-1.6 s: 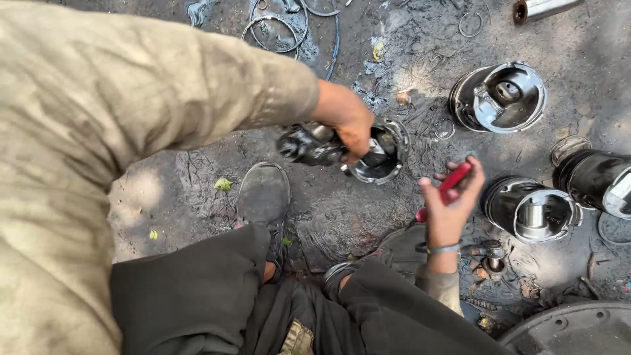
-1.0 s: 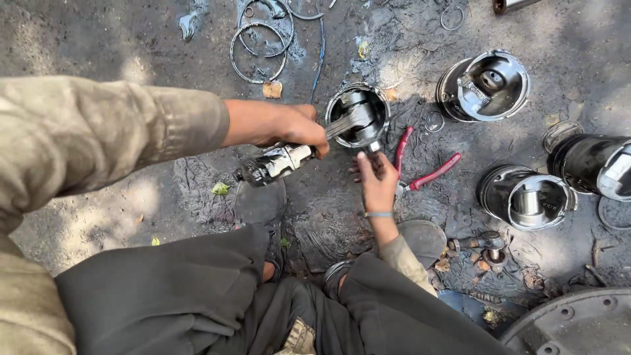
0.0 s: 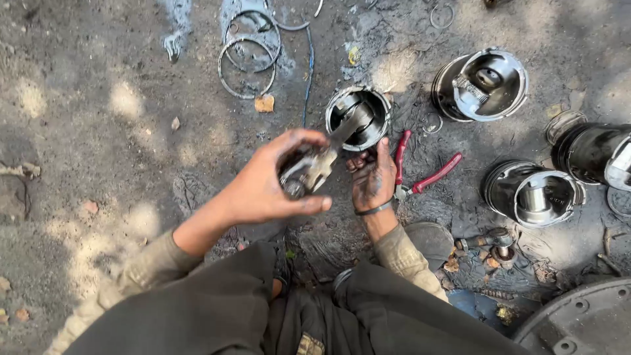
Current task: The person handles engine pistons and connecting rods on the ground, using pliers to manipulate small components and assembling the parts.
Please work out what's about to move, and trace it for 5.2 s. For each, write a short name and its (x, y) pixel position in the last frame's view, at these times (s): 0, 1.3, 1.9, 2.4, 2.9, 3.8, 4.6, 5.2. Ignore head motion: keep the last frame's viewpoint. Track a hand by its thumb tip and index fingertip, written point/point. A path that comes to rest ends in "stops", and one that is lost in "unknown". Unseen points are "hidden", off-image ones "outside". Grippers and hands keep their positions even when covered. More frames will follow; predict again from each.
steel connecting rod: (320, 161) (327, 145) (283, 88) (287, 67) (298, 71) (315, 76) (313, 65) (326, 58)
oily engine piston: (358, 118) (354, 120) (355, 90) (349, 84) (356, 97) (367, 116) (373, 103) (380, 97)
red-handled pliers: (414, 175) (414, 175) (413, 164) (410, 171) (442, 167) (514, 203) (460, 180) (481, 189)
steel piston pin: hidden (373, 148) (379, 105) (375, 93) (383, 106) (395, 125) (400, 112) (407, 108)
left hand: (328, 208)/(328, 145) (332, 180)/(338, 132) (266, 62)/(280, 54) (268, 19)/(280, 21) unknown
right hand: (387, 140)/(370, 144) (384, 172)/(406, 159) (407, 184)/(413, 165) (420, 186)/(410, 156) (444, 169)/(432, 140) (483, 187)/(495, 178) (449, 170)/(475, 164) (496, 195)/(455, 146)

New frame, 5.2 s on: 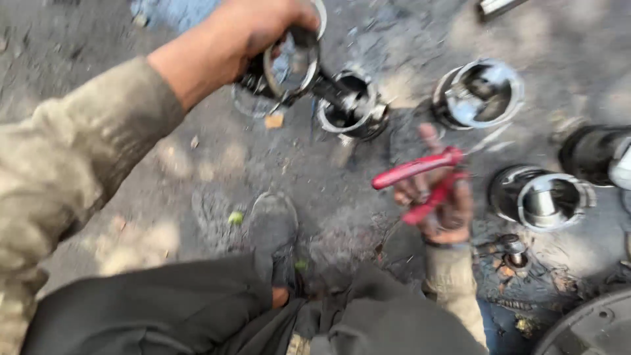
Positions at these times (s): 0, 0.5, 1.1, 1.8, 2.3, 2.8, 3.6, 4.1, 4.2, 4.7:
steel connecting rod: (301, 74) (296, 81) (294, 85) (288, 80) (290, 76) (274, 74) (285, 90) (297, 87) (286, 86) (285, 86)
oily engine piston: (353, 105) (343, 108) (336, 111) (337, 111) (334, 114) (334, 107) (329, 119) (334, 117) (328, 113) (328, 112)
red-handled pliers: (439, 170) (421, 178) stops
steel piston pin: (500, 6) (500, 6) (498, 21) (408, 132) (372, 129) (389, 114) (424, 155) (456, 159) (448, 151) (446, 148)
steel piston pin: (379, 112) (371, 116) (362, 120) (363, 117) hidden hidden hidden hidden hidden hidden
left hand: (311, 27)/(290, 25) (303, 30)/(277, 5) (302, 41)/(271, 16) (291, 33)/(267, 14) (292, 30)/(278, 31) (275, 40)/(252, 28) (292, 46)/(275, 26) (300, 43)/(287, 51) (295, 40)/(288, 48) (289, 47)/(281, 52)
right hand: (467, 184)/(424, 142) (473, 145)/(489, 145) (466, 48)/outside (379, 130)/(411, 100) (360, 130)/(394, 101) (370, 132)/(390, 107) (414, 154)/(425, 136) (426, 158)/(440, 141) (412, 153)/(426, 134) (425, 143)/(436, 132)

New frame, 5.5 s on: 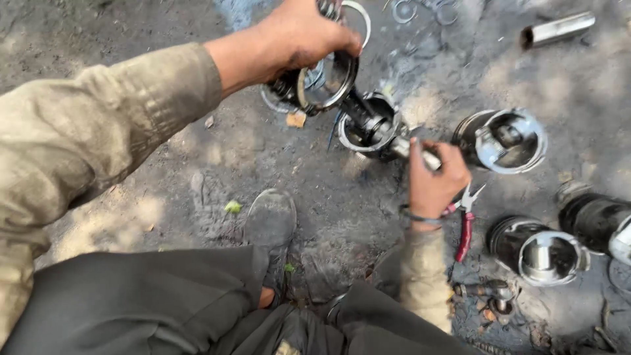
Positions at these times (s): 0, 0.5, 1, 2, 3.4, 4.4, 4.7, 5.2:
steel connecting rod: (337, 89) (330, 89) (330, 114) (317, 191) (327, 147) (330, 123) stops
oily engine piston: (372, 125) (366, 126) (365, 135) (365, 163) (369, 144) (370, 116) stops
red-handled pliers: (461, 215) (461, 215) (461, 215) (425, 211) (393, 87) (399, 79) (398, 109) (406, 129)
steel piston pin: (415, 154) (404, 153) (429, 196) (433, 174) stops
left hand: (354, 49)/(340, 39) (346, 45)/(333, 50) (351, 96)/(346, 63) (294, 232)/(320, 232) (291, 169)/(326, 185) (294, 144)/(316, 144) (296, 146)/(314, 139) (293, 142)/(311, 137)
right hand: (420, 139)/(428, 144) (414, 140)/(419, 147) (429, 188)/(445, 185) (436, 239)/(477, 228) (453, 205)/(448, 164) (445, 185)/(426, 164) (445, 197)/(427, 177) (445, 209)/(432, 188)

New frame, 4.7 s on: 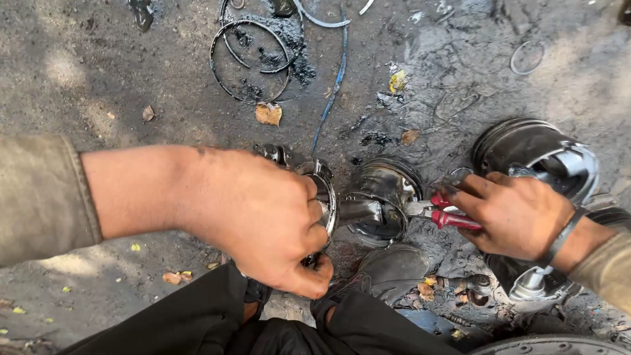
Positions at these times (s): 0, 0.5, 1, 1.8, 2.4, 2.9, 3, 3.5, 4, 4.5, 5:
steel connecting rod: (333, 207) (336, 206) (334, 209) (279, 220) (289, 240) (295, 247) (297, 248) (303, 249) (298, 255) (294, 250) (293, 243)
oily engine piston: (385, 200) (390, 198) (376, 204) (371, 217) (366, 213) (371, 229) (376, 230) (379, 228) (372, 235) (370, 229) (369, 223)
red-handled pliers: (442, 211) (443, 219) (434, 218) (418, 316) (434, 295) (490, 251) (549, 270) (503, 282) (449, 271) (454, 273) (425, 250)
left hand: (290, 254)/(315, 254) (285, 248)/(310, 252) (288, 248)/(319, 248) (220, 235)/(264, 254) (216, 292)/(288, 274) (222, 318)/(292, 272) (222, 319)/(293, 273) (227, 319)/(296, 272) (230, 319)/(299, 276) (225, 316)/(297, 275) (220, 312)/(294, 271)
right hand: (471, 231)/(452, 196) (468, 247)/(455, 209) (452, 245)/(445, 209) (424, 292)/(444, 254) (519, 256)/(494, 243) (606, 231)/(565, 226) outside/(617, 234) (563, 241)/(531, 231) (545, 237)/(518, 227) (561, 240)/(522, 234) (522, 219)/(495, 218)

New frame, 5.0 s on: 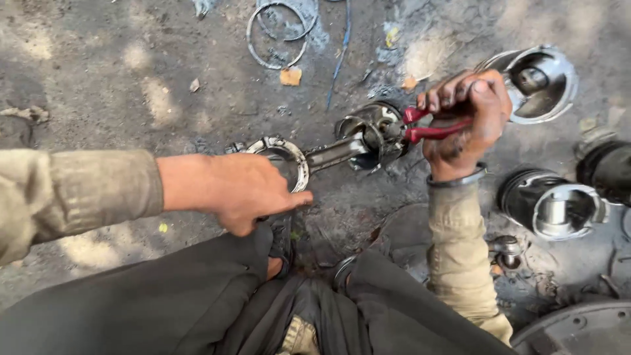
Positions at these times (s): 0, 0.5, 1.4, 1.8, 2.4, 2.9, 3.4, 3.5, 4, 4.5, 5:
steel connecting rod: (310, 161) (315, 161) (318, 164) (316, 162) (318, 163) (316, 170) (331, 168) (332, 160) (367, 160) (407, 112) (397, 109)
oily engine piston: (375, 135) (380, 137) (390, 134) (388, 136) (391, 141) (385, 151) (402, 150) (404, 141) (380, 151) (391, 142) (397, 138)
red-handled pliers: (422, 125) (428, 123) (508, 106) (502, 106) (515, 108) (472, 118) (439, 127) (506, 103) (480, 109) (486, 138) (486, 138)
left hand: (243, 221)/(310, 195) (246, 222)/(311, 197) (249, 223)/(317, 197) (245, 222)/(312, 195) (251, 224)/(318, 197) (253, 229)/(318, 200) (268, 224)/(336, 195) (266, 222)/(333, 192) (314, 203)/(363, 171) (374, 147)/(410, 115) (369, 148)/(401, 110)
right hand: (500, 91)/(481, 105) (492, 84)/(477, 94) (512, 87)/(507, 92) (524, 89)/(522, 91) (510, 86)/(510, 88) (507, 88)/(503, 89) (496, 85)/(493, 81) (585, 70)/(571, 64) (563, 75)/(554, 69) (368, 167)/(369, 160) (359, 141)/(358, 143)

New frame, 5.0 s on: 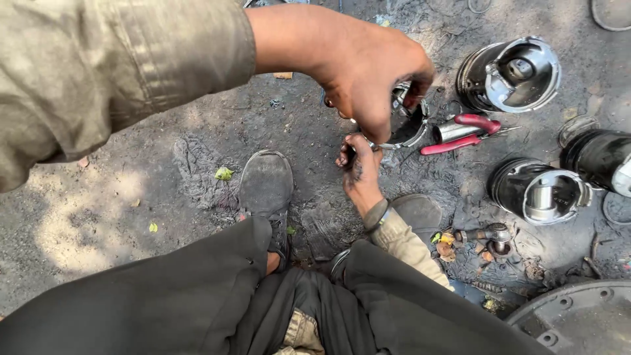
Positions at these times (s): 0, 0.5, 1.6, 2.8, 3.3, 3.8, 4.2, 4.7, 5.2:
steel connecting rod: (398, 99) (397, 107) (389, 116) (380, 89) (431, 101) (448, 103) (416, 86) (363, 56) (365, 59)
oily engine piston: (404, 120) (408, 118) (403, 122) (411, 89) (436, 68) (439, 84) (441, 96) (434, 82) (425, 74)
steel piston pin: (357, 146) hidden (366, 159) (387, 136) (389, 138) (392, 141) (394, 143) (394, 141) (390, 137)
left hand: (371, 136)/(401, 101) (373, 149)/(397, 108) (362, 151)/(385, 114) (382, 120)/(381, 78) (438, 142)/(441, 90) (447, 148)/(451, 74) (430, 125)/(424, 56) (380, 85)/(367, 19) (377, 92)/(361, 37)
right hand: (353, 139)/(351, 141) (353, 139)/(355, 140) (361, 144)/(360, 136) (372, 147)/(378, 137) (371, 137)/(371, 128) (393, 161)/(423, 130) (395, 153)/(406, 93) (396, 158)/(393, 84) (396, 156)/(380, 84)

